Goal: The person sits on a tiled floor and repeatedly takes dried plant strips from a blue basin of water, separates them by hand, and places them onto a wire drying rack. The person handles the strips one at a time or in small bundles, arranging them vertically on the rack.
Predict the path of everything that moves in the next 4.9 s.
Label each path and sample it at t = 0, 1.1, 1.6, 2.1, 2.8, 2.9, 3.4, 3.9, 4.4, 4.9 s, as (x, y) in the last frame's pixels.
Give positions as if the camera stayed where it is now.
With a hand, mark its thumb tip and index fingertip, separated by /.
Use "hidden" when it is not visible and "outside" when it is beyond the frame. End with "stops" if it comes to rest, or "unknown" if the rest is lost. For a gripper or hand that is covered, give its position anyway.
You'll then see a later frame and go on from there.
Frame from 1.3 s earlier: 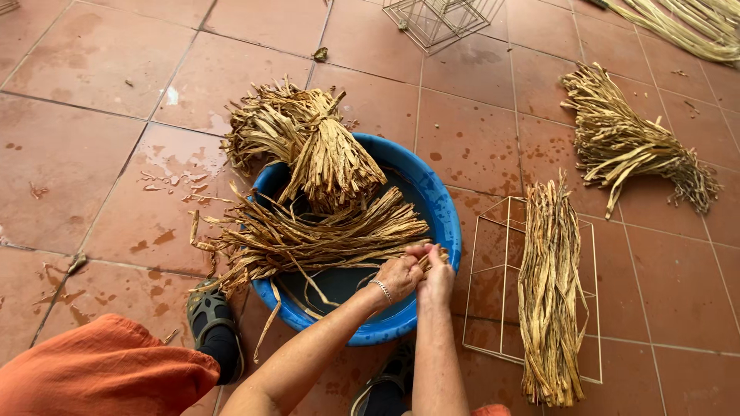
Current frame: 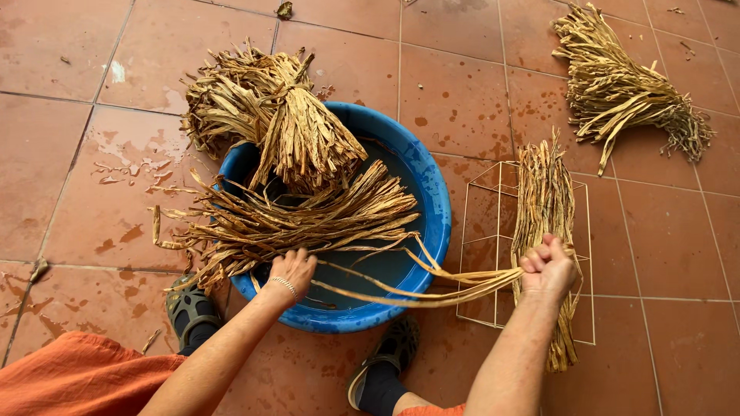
small bunch of dried plant strips: (451, 289) (386, 270) (389, 267) (375, 263) (401, 263) (404, 265) (437, 270) (402, 268) (369, 285) (384, 268)
left hand: (305, 276)/(313, 265) (348, 285)/(346, 283) (394, 231)/(395, 220) (379, 238)/(379, 246) (368, 284)/(363, 290) (361, 288)/(356, 294) (316, 289)/(312, 293) (323, 243)/(323, 237) (348, 225)/(346, 224) (365, 272)/(363, 255)
right hand: (559, 241)/(548, 239) (417, 234)/(416, 234) (404, 226)/(404, 221) (399, 224)/(384, 226) (479, 218)/(470, 221) (489, 221)/(482, 223) (555, 252)/(537, 246) (439, 220)/(428, 224) (386, 243)/(375, 245) (408, 224)/(405, 222)

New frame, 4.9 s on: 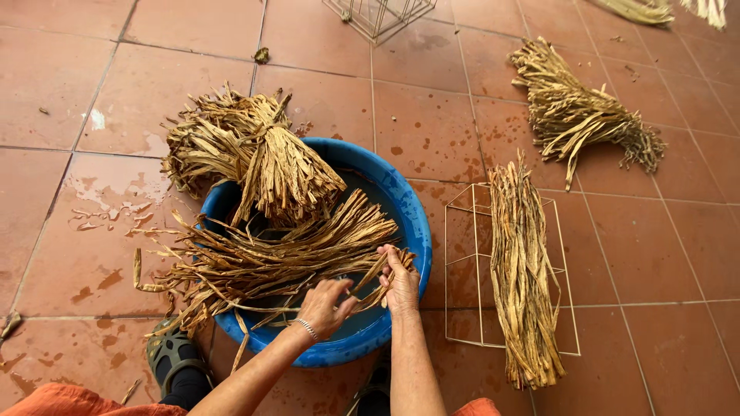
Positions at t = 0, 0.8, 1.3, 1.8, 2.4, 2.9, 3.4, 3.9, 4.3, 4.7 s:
small bunch of dried plant strips: (370, 295) (391, 283) (430, 281) (406, 289) (362, 313) (373, 300) (373, 288) (394, 285) (410, 288) (454, 283)
left hand: (352, 301)/(349, 284) (400, 286)/(393, 291) (332, 312)/(326, 314) (316, 292)/(318, 282) (345, 281)/(343, 281) (335, 311)/(336, 305) (381, 266)/(381, 266) (387, 299)/(390, 299) (366, 315)/(362, 318) (321, 320)/(322, 324)
right hand: (391, 250)/(388, 248) (451, 240)/(441, 241) (535, 250)/(521, 251) (467, 252)/(453, 251) (384, 274)/(373, 274) (400, 256)/(398, 256) (391, 251)/(380, 250) (448, 244)/(437, 246) (491, 250)/(479, 249) (554, 264)/(543, 254)

